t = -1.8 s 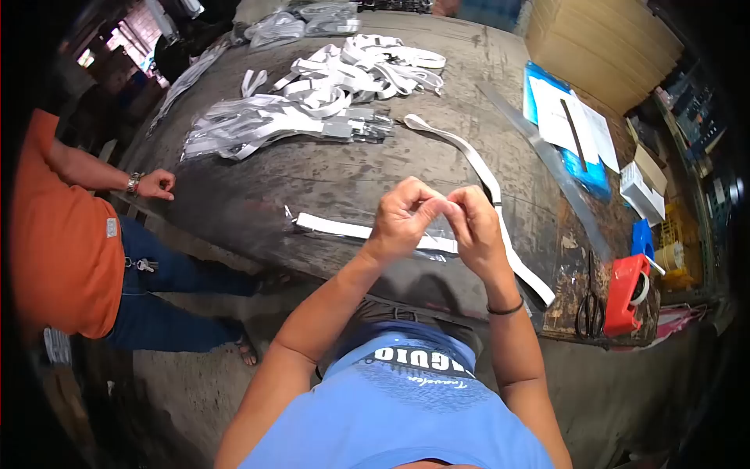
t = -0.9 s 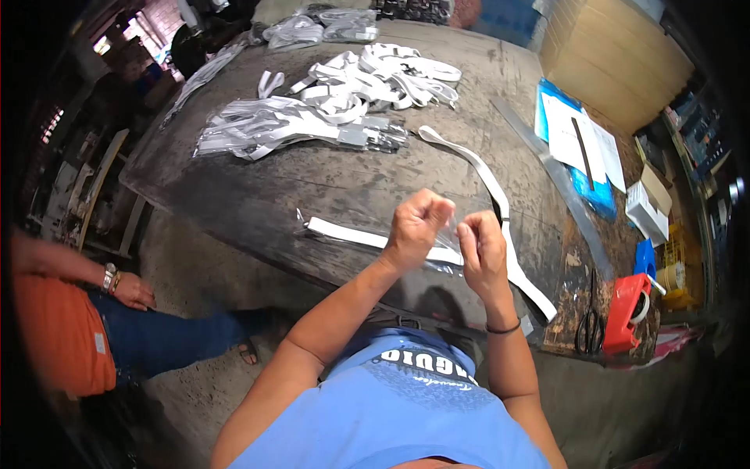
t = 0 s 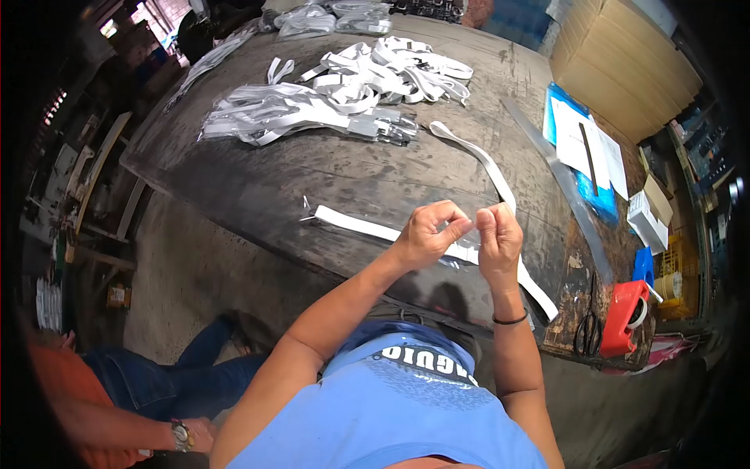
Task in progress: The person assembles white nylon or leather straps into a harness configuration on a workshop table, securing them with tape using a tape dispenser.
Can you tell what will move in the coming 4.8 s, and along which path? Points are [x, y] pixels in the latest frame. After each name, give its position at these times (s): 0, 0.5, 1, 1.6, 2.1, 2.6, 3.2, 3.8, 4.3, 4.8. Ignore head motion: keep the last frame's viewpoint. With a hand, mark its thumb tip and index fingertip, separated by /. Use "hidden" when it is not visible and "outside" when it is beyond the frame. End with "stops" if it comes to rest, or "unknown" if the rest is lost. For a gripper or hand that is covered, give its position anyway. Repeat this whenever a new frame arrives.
white Y-shaped strap harness: [521, 270] [521, 270] [521, 270] [521, 270] [521, 270] [521, 270] [484, 262] [515, 260] [514, 284] [539, 295]
long clear plastic sleeve: [469, 232] [469, 231] [466, 231] [465, 228] [465, 228] [465, 222] [425, 188] [430, 188] [437, 205] [432, 216]
left hand: [467, 225]/[463, 227] [470, 228]/[464, 228] [466, 226]/[463, 229] [469, 225]/[460, 228] [467, 221]/[459, 222] [468, 213]/[467, 218] [405, 155]/[409, 169] [437, 137]/[441, 143] [446, 161]/[445, 164] [447, 180]/[443, 178]
right hand: [479, 212]/[481, 220] [477, 210]/[481, 219] [467, 203]/[471, 211] [475, 213]/[476, 222] [470, 209]/[472, 217] [472, 205]/[471, 200] [434, 131]/[442, 117] [456, 157]/[456, 128] [466, 171]/[464, 155] [509, 182]/[505, 169]

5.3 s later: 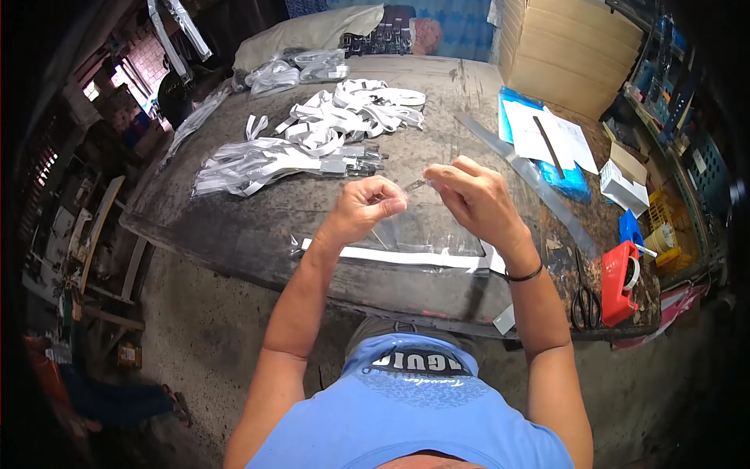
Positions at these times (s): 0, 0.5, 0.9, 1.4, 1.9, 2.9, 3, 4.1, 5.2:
long clear plastic sleeve: [396, 225] [392, 230] [405, 222] [406, 232] [408, 220] [376, 218] [376, 220] [399, 219] [412, 202]
left hand: [405, 205]/[401, 203] [402, 203]/[400, 206] [405, 208]/[403, 207] [411, 215]/[411, 211] [409, 187]/[411, 198] [387, 180]/[386, 186] [388, 183]/[387, 188] [404, 199]/[399, 198] [423, 192]/[410, 195]
right hand: [441, 187]/[432, 177] [441, 184]/[437, 174] [433, 190]/[430, 183] [430, 195]/[432, 190] [434, 190]/[425, 167] [423, 170]/[418, 159] [423, 173]/[418, 161] [417, 191]/[420, 183] [446, 180]/[438, 156]

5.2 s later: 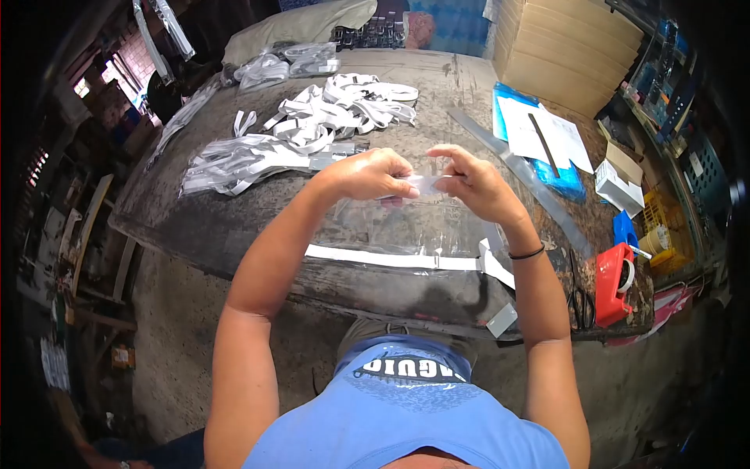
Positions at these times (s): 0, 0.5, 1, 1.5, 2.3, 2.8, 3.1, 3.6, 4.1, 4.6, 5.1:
white Y-shaped strap harness: [487, 263] [487, 251] [490, 240] [483, 252] [485, 257] [487, 261] [486, 266] [492, 259] stops
long clear plastic sleeve: [404, 205] [414, 182] [399, 118] [429, 136] [424, 148] [425, 164] [424, 162] [432, 166] [433, 167] [439, 171] [439, 170]
left hand: [416, 196]/[402, 198] [407, 201]/[409, 192] [320, 51]/[314, 40] [424, 139]/[442, 162] [433, 146]/[433, 147] [442, 167]/[441, 167] [445, 173]/[445, 171] [458, 187]/[459, 187] [459, 194]/[459, 193] [468, 200]/[463, 198] [476, 209]/[468, 202]
right hand: [441, 183]/[432, 158] [456, 163]/[457, 162] [492, 145]/[490, 150] [453, 145]/[450, 149] [457, 186]/[455, 197] [463, 199]/[462, 209] [464, 200]/[463, 211] [473, 212]/[473, 220] [473, 214]/[476, 224] [479, 222]/[479, 229] [479, 212]/[480, 218]

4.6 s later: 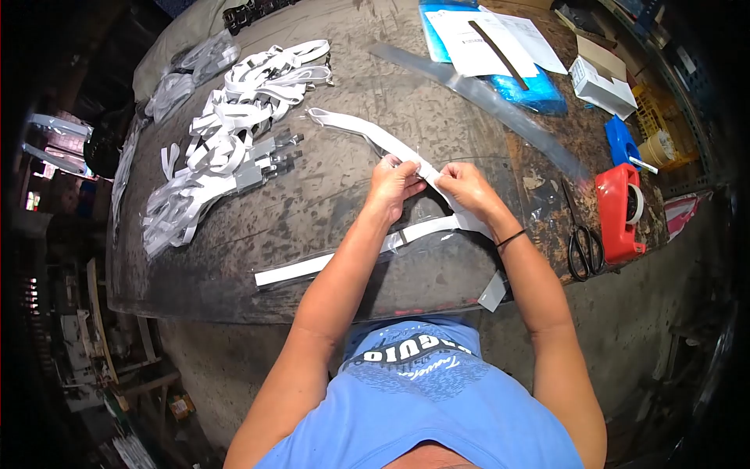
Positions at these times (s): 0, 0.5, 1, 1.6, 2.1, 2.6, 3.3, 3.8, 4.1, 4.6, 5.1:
long clear plastic sleeve: [373, 135] [372, 134] [366, 133] [371, 133] [374, 130] [390, 137] [388, 128] stops
grey and white hang tag: [492, 292] [492, 292] [492, 292] [492, 292] [492, 292] [492, 292] [492, 292] [497, 276] [515, 259] [513, 252] [516, 250]
left hand: [418, 160]/[412, 157] [430, 170]/[420, 161] [315, 86]/[317, 82] [319, 91]/[277, 82] [421, 160]/[422, 158] [445, 182]/[448, 178] [465, 267]/[465, 260] [466, 255]/[468, 222] [465, 252]/[467, 215] [463, 255]/[464, 221] [376, 248]/[363, 219]
right hand: [439, 181]/[442, 189] [436, 170]/[440, 174] [442, 178]/[443, 182] [439, 175]/[440, 174] [474, 228]/[485, 217] [470, 234]/[476, 221] [524, 264]/[530, 245] [520, 255]/[525, 239] [532, 256]/[535, 240] [525, 247]/[526, 227] [538, 241]/[536, 219]

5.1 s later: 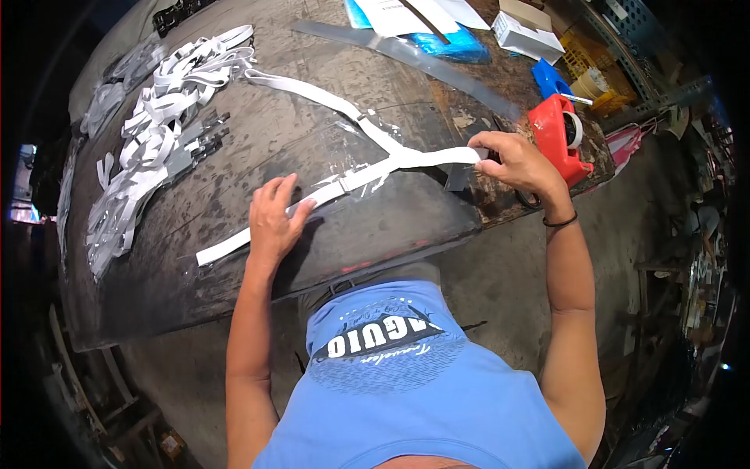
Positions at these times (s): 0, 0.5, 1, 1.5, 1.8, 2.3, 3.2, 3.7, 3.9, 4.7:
small clear plastic bag: hidden hidden hidden [330, 63] [316, 65] [382, 11] [407, 248] [374, 245] [374, 240] [386, 252]
grey and white hang tag: [457, 178] [443, 183] [457, 194] stops
left hand: [311, 204]/[294, 176] [284, 207]/[273, 197] [281, 214]/[268, 198] [277, 210]/[262, 196] [279, 209]/[263, 196] [264, 203]/[248, 186] [368, 222]/[365, 223] [359, 234]/[357, 236] [361, 229]/[355, 235] [381, 219]/[381, 221]
right hand: [478, 164]/[472, 144] [473, 170]/[466, 162] [455, 115]/[457, 108] [335, 59]/[335, 52] [324, 65]/[328, 60] outside/[422, 32] [410, 233]/[411, 221] [374, 232]/[380, 237] [374, 234]/[381, 237] [392, 224]/[389, 221]

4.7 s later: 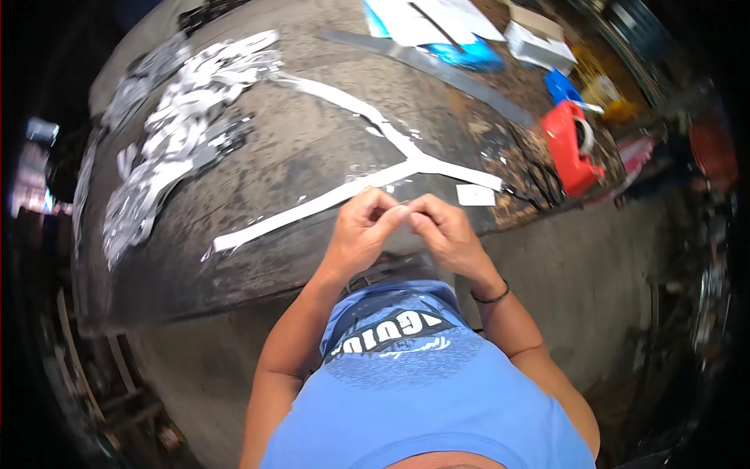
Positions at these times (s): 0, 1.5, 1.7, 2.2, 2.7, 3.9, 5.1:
small clear plastic bag: [404, 244] [526, 261] [534, 257] [535, 254] [533, 253] [523, 258] [496, 230]
grey and white hang tag: [476, 195] [495, 211] [499, 205] [476, 169] [479, 172] [495, 186] [497, 187]
left hand: [400, 212]/[400, 214] [492, 237]/[486, 204] [492, 215]/[488, 203] [472, 177]/[464, 149] [471, 172]/[483, 156] [483, 181]/[492, 174] [489, 194]/[495, 177]
right hand: [410, 217]/[408, 214] [539, 233]/[534, 237] [542, 233]/[538, 236] [543, 237]/[538, 242] [541, 239]/[537, 245] [530, 239]/[525, 242] [504, 215]/[502, 216]

